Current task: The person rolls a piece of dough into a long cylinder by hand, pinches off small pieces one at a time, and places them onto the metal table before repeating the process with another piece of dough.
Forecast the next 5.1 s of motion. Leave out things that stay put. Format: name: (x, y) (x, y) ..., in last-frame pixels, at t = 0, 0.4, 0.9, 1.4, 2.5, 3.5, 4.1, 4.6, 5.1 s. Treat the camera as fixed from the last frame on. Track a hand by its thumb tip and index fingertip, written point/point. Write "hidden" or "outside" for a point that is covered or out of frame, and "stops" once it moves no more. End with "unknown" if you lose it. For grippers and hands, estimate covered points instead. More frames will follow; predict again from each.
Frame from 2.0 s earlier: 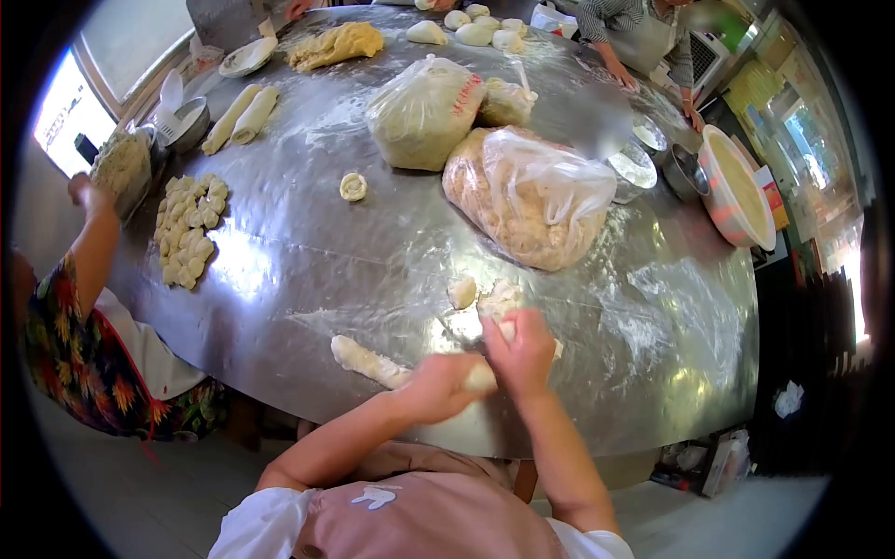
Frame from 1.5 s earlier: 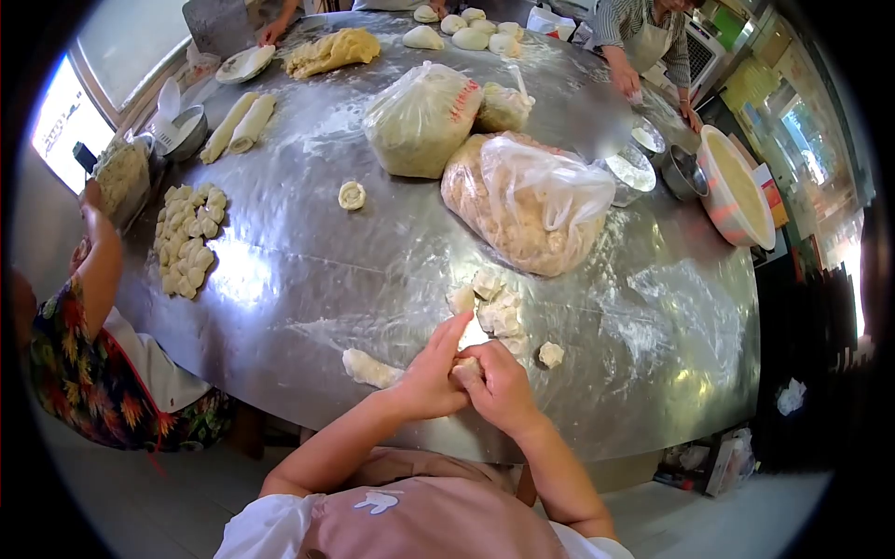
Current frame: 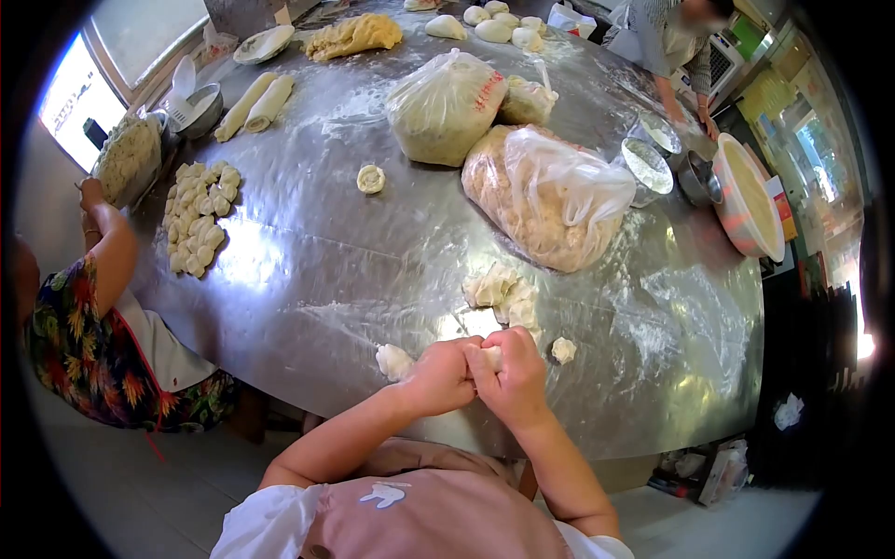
short dough rope: (436, 363) (442, 361) (442, 359) (449, 364) (470, 363) (468, 360) (461, 361) (464, 365) (472, 379)
left hand: (484, 375)/(486, 356) (493, 373)/(495, 327) (483, 370)/(489, 330) (491, 377)/(483, 365) (487, 382)/(488, 370) (472, 377)/(475, 358) (470, 373)/(449, 290) (468, 378)/(470, 362) (486, 395)/(488, 361)
right hand: (470, 349)/(488, 345) (502, 306)/(521, 283) (472, 344)/(484, 335) (489, 305)/(509, 308) (480, 327)/(498, 324) (451, 349)/(469, 347) (439, 369)/(451, 341) (442, 359)/(460, 349) (494, 318)/(508, 305)

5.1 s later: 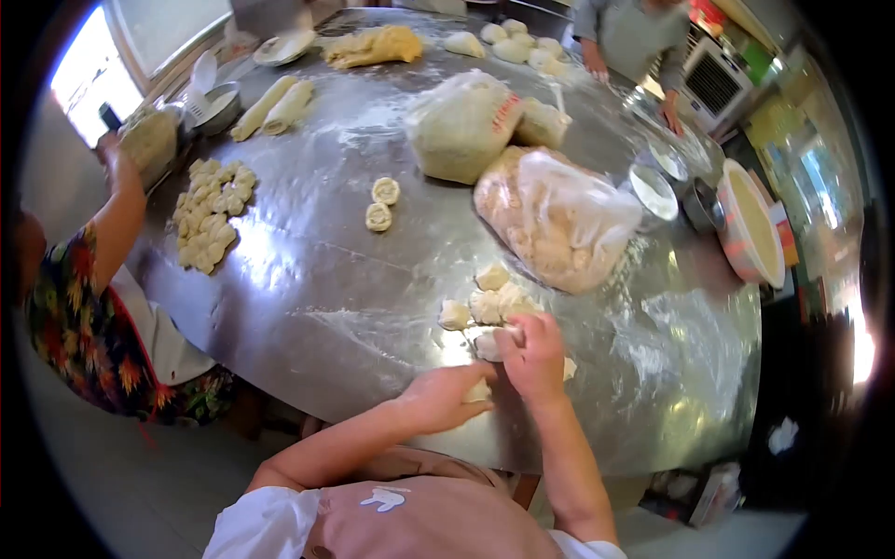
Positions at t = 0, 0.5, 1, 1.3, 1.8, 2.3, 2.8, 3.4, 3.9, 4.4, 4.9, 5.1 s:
short dough rope: (475, 391) (462, 370) (462, 370) (462, 370) (462, 370) (462, 370) (462, 370) (473, 387) (463, 398) (475, 387) (478, 410) (460, 376)
handful of small dough pieces: (492, 307) (517, 308) (524, 304) (524, 300) (466, 296) (193, 205) hidden hidden hidden hidden hidden hidden
small dough piece: hidden hidden hidden hidden hidden hidden hidden hidden hidden hidden (501, 346) (439, 322)
left hand: (489, 407)/(492, 375) (491, 343)/(465, 273) (479, 355)/(509, 275) (492, 343)/(514, 277) (462, 335)/(483, 282) (220, 242)/(194, 208) (410, 371)/(409, 316) (472, 400)/(478, 369) (475, 405)/(480, 388) (474, 401)/(477, 396) (490, 417)/(488, 410) (469, 386)/(453, 324)
right hand: (501, 333)/(515, 322) (515, 392)/(564, 345) (497, 357)/(537, 300) (500, 343)/(529, 285) (465, 336)/(483, 285) (216, 237)/(232, 189) (488, 346)/(504, 319) (477, 389)/(482, 373) (465, 373)/(474, 377) (456, 377)/(472, 375) (505, 332)/(517, 333) (495, 341)/(509, 316)

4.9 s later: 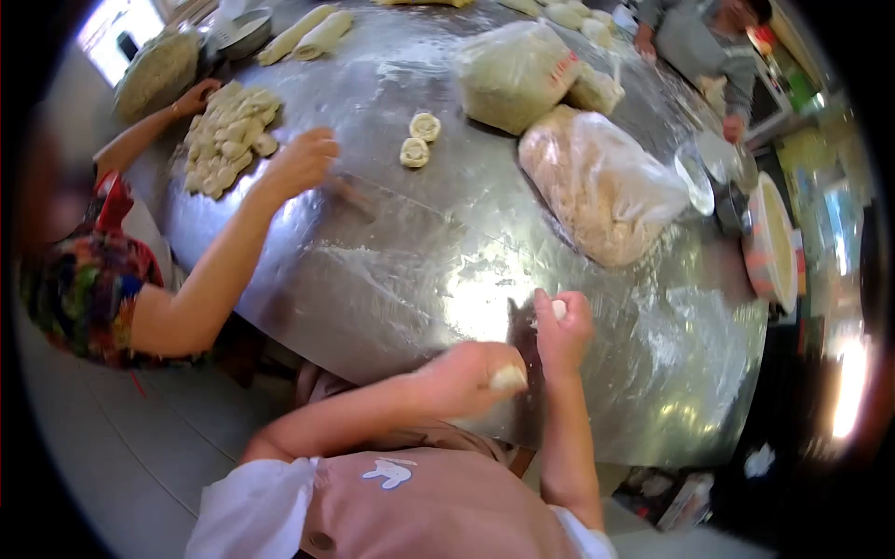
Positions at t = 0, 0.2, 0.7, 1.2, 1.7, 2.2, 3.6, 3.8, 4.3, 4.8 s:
short dough rope: (505, 377) (486, 337) (494, 339) (501, 400) (522, 357) hidden hidden hidden hidden hidden
large rolled dough log: (323, 35) (323, 35) (323, 35) (323, 35) (323, 35) (323, 35) (350, 2) (433, 94) (526, 339) (528, 347)
small dough piece: (558, 309) (507, 270) (507, 270) (507, 270) (507, 270) hidden hidden hidden hidden hidden
small dough piece: hidden hidden hidden (532, 300) (511, 272) hidden hidden hidden hidden hidden
left hand: (519, 387)/(516, 379) (495, 349)/(488, 278) (488, 356)/(492, 342) (506, 408)/(505, 403) (512, 381)/(527, 324) (497, 278)/(498, 263) outside (450, 93)/(439, 101) (518, 386)/(579, 334) (499, 359)/(493, 331)
right hand: (538, 295)/(550, 298) (532, 304)/(550, 278) (478, 334)/(496, 323) (512, 291)/(530, 289) (519, 353)/(519, 339) (567, 337)/(588, 317) (522, 255)/(532, 239) (534, 249)/(543, 241) (533, 374)/(575, 340) (544, 376)/(561, 347)

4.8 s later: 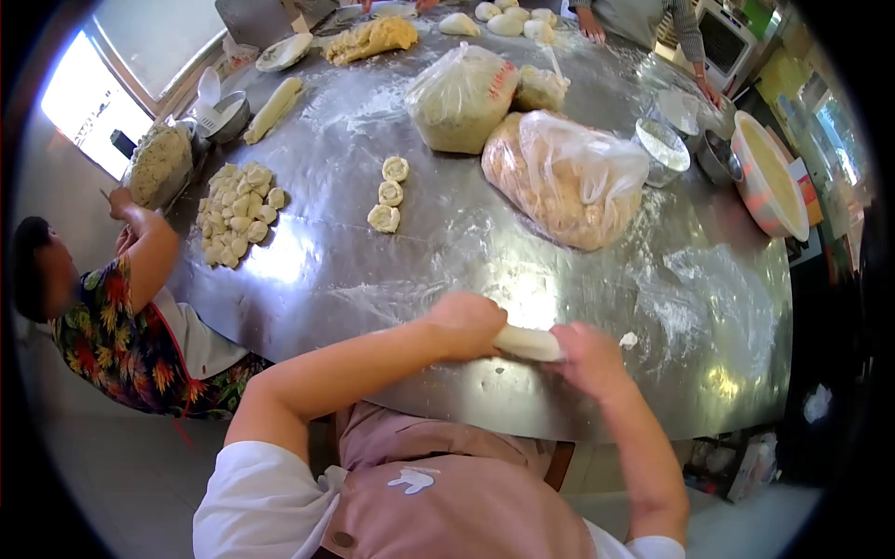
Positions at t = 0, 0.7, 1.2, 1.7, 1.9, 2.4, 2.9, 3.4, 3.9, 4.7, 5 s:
large rolled dough log: (520, 341) (500, 311) (493, 322) (487, 323) (490, 319) (482, 348) (489, 311) (491, 301) (484, 291) (486, 316) (477, 328)
left hand: (496, 357)/(487, 333) (468, 335)/(457, 297) (454, 350)/(447, 297) (432, 332)/(409, 307) (448, 329)/(439, 281) (498, 372)/(497, 335) (488, 285)/(474, 247) (446, 271)/(424, 256) (447, 304)/(421, 282) (404, 328)/(384, 307) (406, 337)/(394, 297)
right hand: (546, 366)/(555, 335) (527, 332)/(551, 306) (534, 359)/(553, 313) (549, 344)/(569, 317) (548, 325)/(565, 292) (515, 351)/(522, 328) (551, 296)/(568, 273) (583, 291)/(598, 277) (556, 322)/(582, 303) (563, 347)/(589, 332) (563, 349)/(583, 327)

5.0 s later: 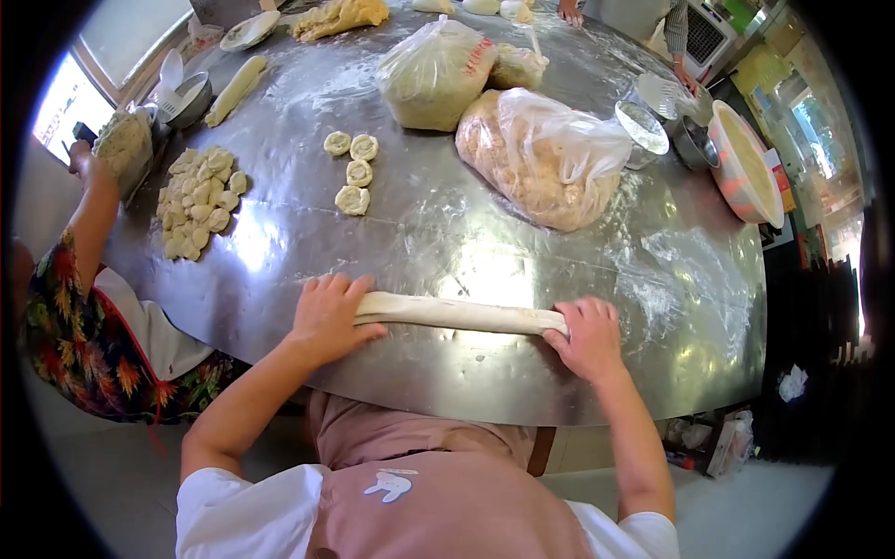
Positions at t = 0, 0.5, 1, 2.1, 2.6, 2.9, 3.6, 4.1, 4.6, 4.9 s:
large rolled dough log: (456, 314) (456, 336) (451, 308) (444, 309) (434, 335) (443, 312) (445, 329) (444, 331) (448, 341) (459, 324)
left hand: (380, 326)/(366, 284) (453, 349)/(449, 312) (413, 293)/(406, 255) (335, 256)/(306, 230) (341, 298)/(321, 267) (486, 271)/(478, 228) (438, 308)/(436, 264) (395, 281)/(378, 242) (381, 315)/(369, 281) (384, 338)/(378, 298)
right hand: (546, 333)/(565, 310) (470, 345)/(487, 313) (512, 302)/(531, 275) (568, 281)/(597, 260) (562, 324)/(585, 302) (485, 235)/(503, 213) (509, 299)/(533, 274) (546, 281)/(571, 262) (554, 322)/(572, 302) (546, 351)/(558, 323)

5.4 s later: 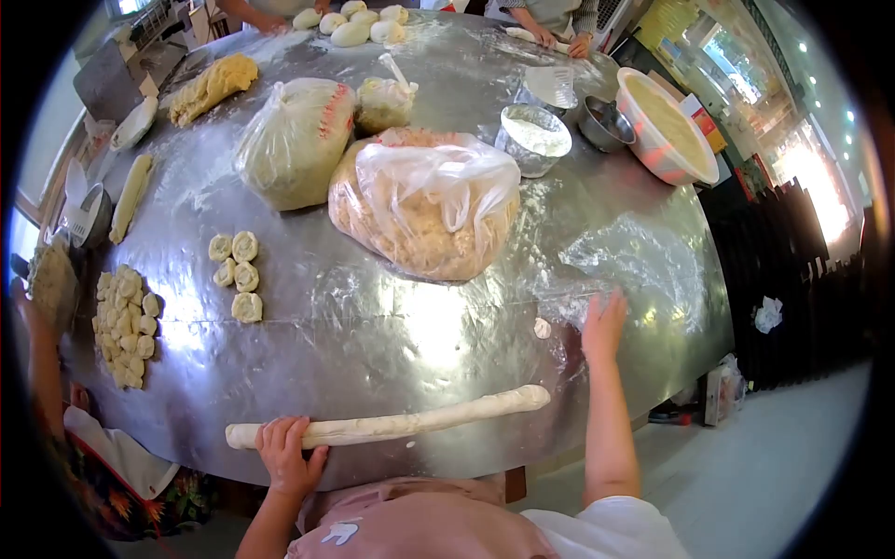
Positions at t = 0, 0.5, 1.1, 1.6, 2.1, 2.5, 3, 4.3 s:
large rolled dough log: (392, 426) (391, 426) (386, 428) (367, 428) (349, 434) (353, 427) (366, 429) (354, 412)
left hand: (325, 447)/(304, 421) (327, 448)/(307, 422) (323, 445)/(305, 422) (323, 443)/(303, 419) (319, 446)/(299, 425) (418, 451)/(389, 415) (320, 450)/(294, 415) (300, 444)/(276, 414)
right hand: (592, 299)/(612, 288) (556, 333)/(558, 327) (536, 141)/(548, 138) (562, 242)/(562, 256) (480, 348)/(485, 338) (472, 365)/(477, 342) (452, 414)/(462, 379) (381, 420)/(379, 393)

